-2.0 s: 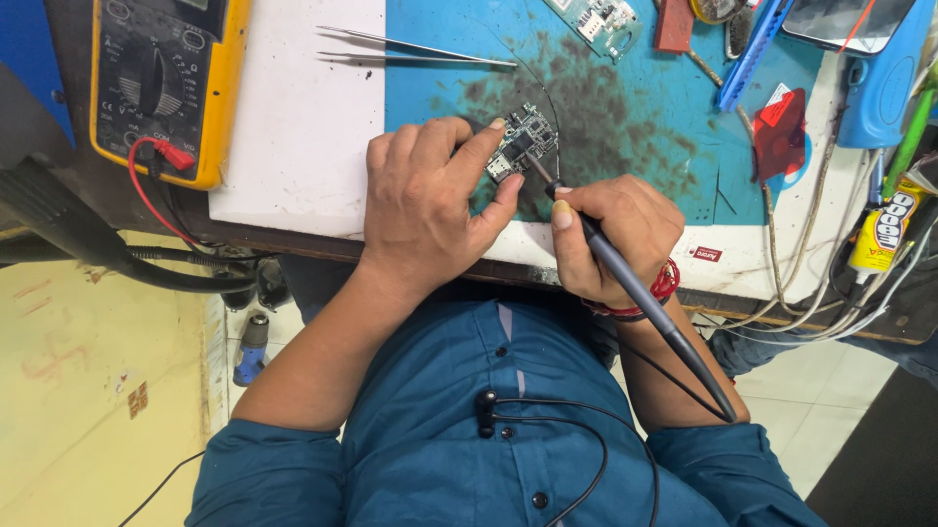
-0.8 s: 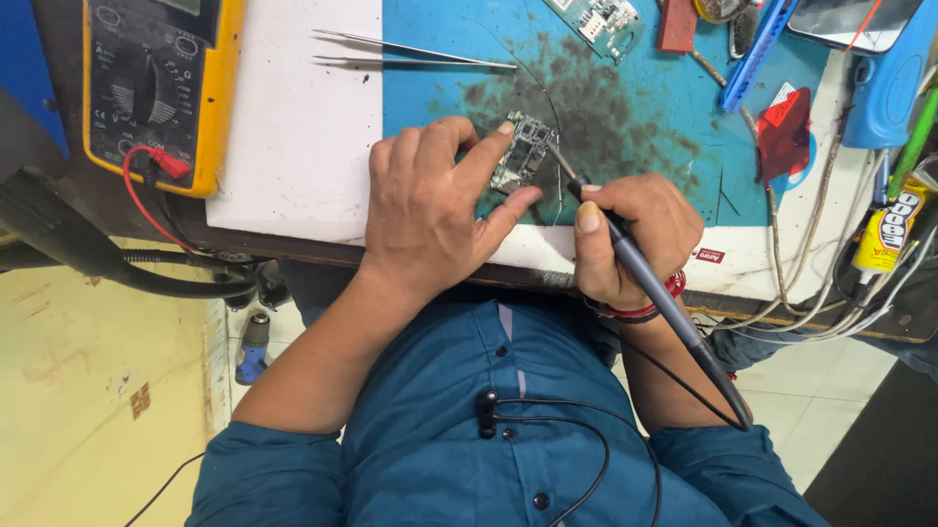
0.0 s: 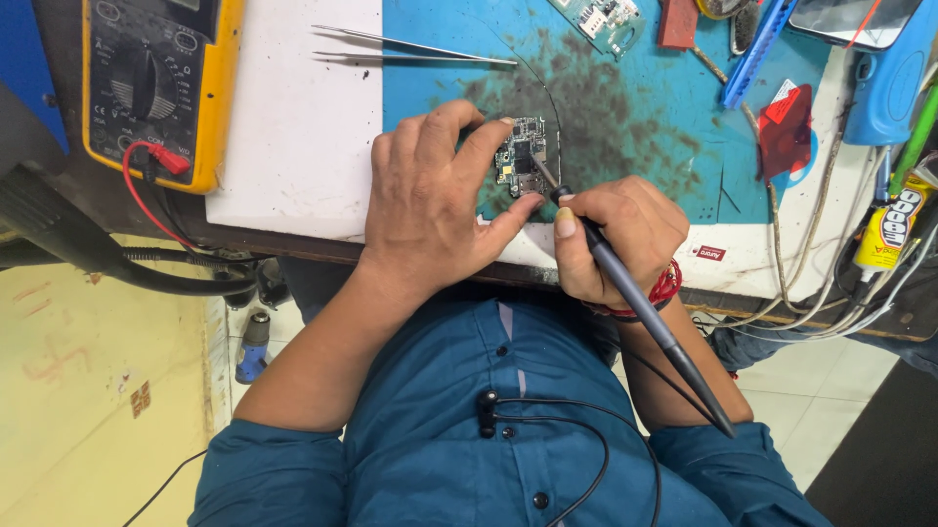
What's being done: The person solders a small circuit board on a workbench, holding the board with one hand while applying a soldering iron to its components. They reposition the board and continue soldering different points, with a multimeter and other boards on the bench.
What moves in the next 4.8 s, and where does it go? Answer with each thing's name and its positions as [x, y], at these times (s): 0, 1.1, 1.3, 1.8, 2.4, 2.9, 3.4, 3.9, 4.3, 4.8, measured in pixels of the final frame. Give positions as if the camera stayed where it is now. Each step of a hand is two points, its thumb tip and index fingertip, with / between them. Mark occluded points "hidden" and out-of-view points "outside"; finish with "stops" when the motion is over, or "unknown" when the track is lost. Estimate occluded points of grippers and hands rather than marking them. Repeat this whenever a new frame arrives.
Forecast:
grey soldering iron: [627, 285] [599, 281] [622, 286] [619, 287] [614, 283] [608, 282] [615, 281] [606, 281] [615, 280] [605, 280]
right hand: [565, 208]/[578, 204] [553, 200]/[560, 196] [568, 201]/[577, 199] [561, 203]/[569, 200] [553, 207]/[564, 197] [551, 211]/[557, 196] [553, 206]/[564, 199] [551, 208]/[554, 193] [554, 203]/[565, 194] [552, 208]/[555, 193]

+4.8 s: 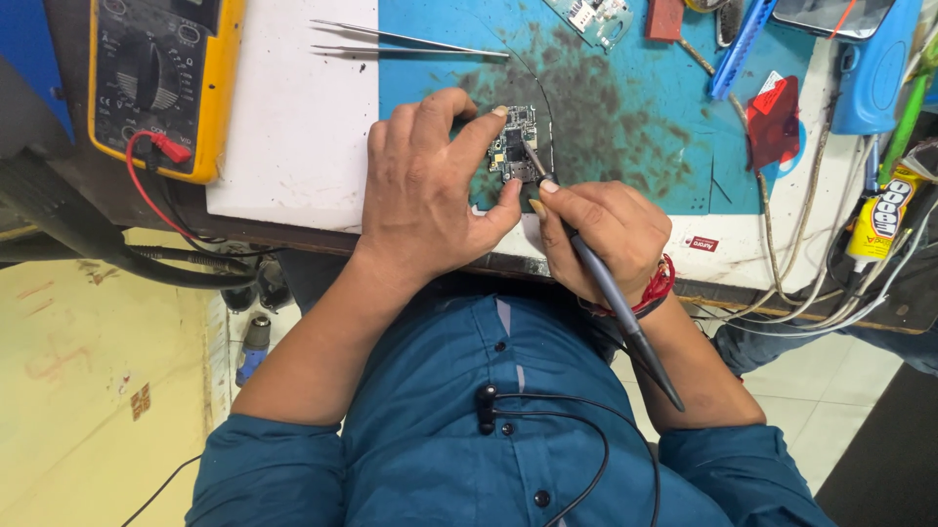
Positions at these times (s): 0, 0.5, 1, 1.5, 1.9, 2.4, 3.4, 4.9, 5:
grey soldering iron: [599, 272] [593, 267] [654, 238] [645, 254] [651, 251] [653, 249] [646, 254] [641, 254] [651, 254]
right hand: [546, 203]/[549, 188] [540, 197]/[543, 179] [581, 180]/[597, 157] [562, 187]/[579, 178] [568, 185]/[579, 176] [569, 182]/[581, 176] [567, 183]/[578, 181] [568, 179]/[577, 182] [575, 179]/[583, 185]

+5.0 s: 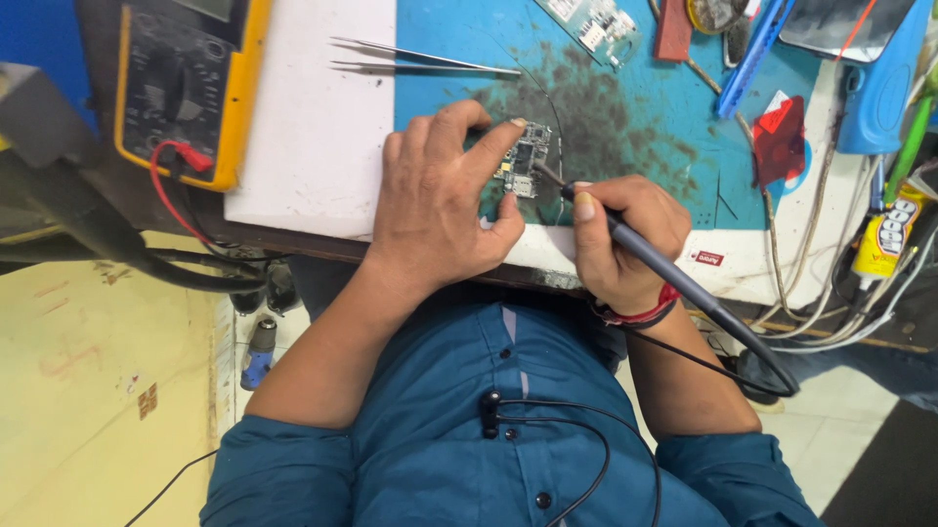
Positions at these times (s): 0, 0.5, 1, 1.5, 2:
small dark circuit board: [525, 158] [517, 138] stops
grey soldering iron: [657, 266] [678, 219] [699, 281] [724, 247] [694, 254]
metal tweezers: [425, 60] [425, 60] [438, 52] [428, 50] [405, 50]
left hand: [507, 203]/[514, 125] [498, 171]/[511, 101] [417, 105]/[414, 27] [397, 72]/[399, 55] [374, 60]/[367, 45]
right hand: [583, 192]/[591, 197] [632, 181]/[640, 171] [645, 203]/[653, 205] [655, 191]/[654, 199] [655, 188]/[661, 170]

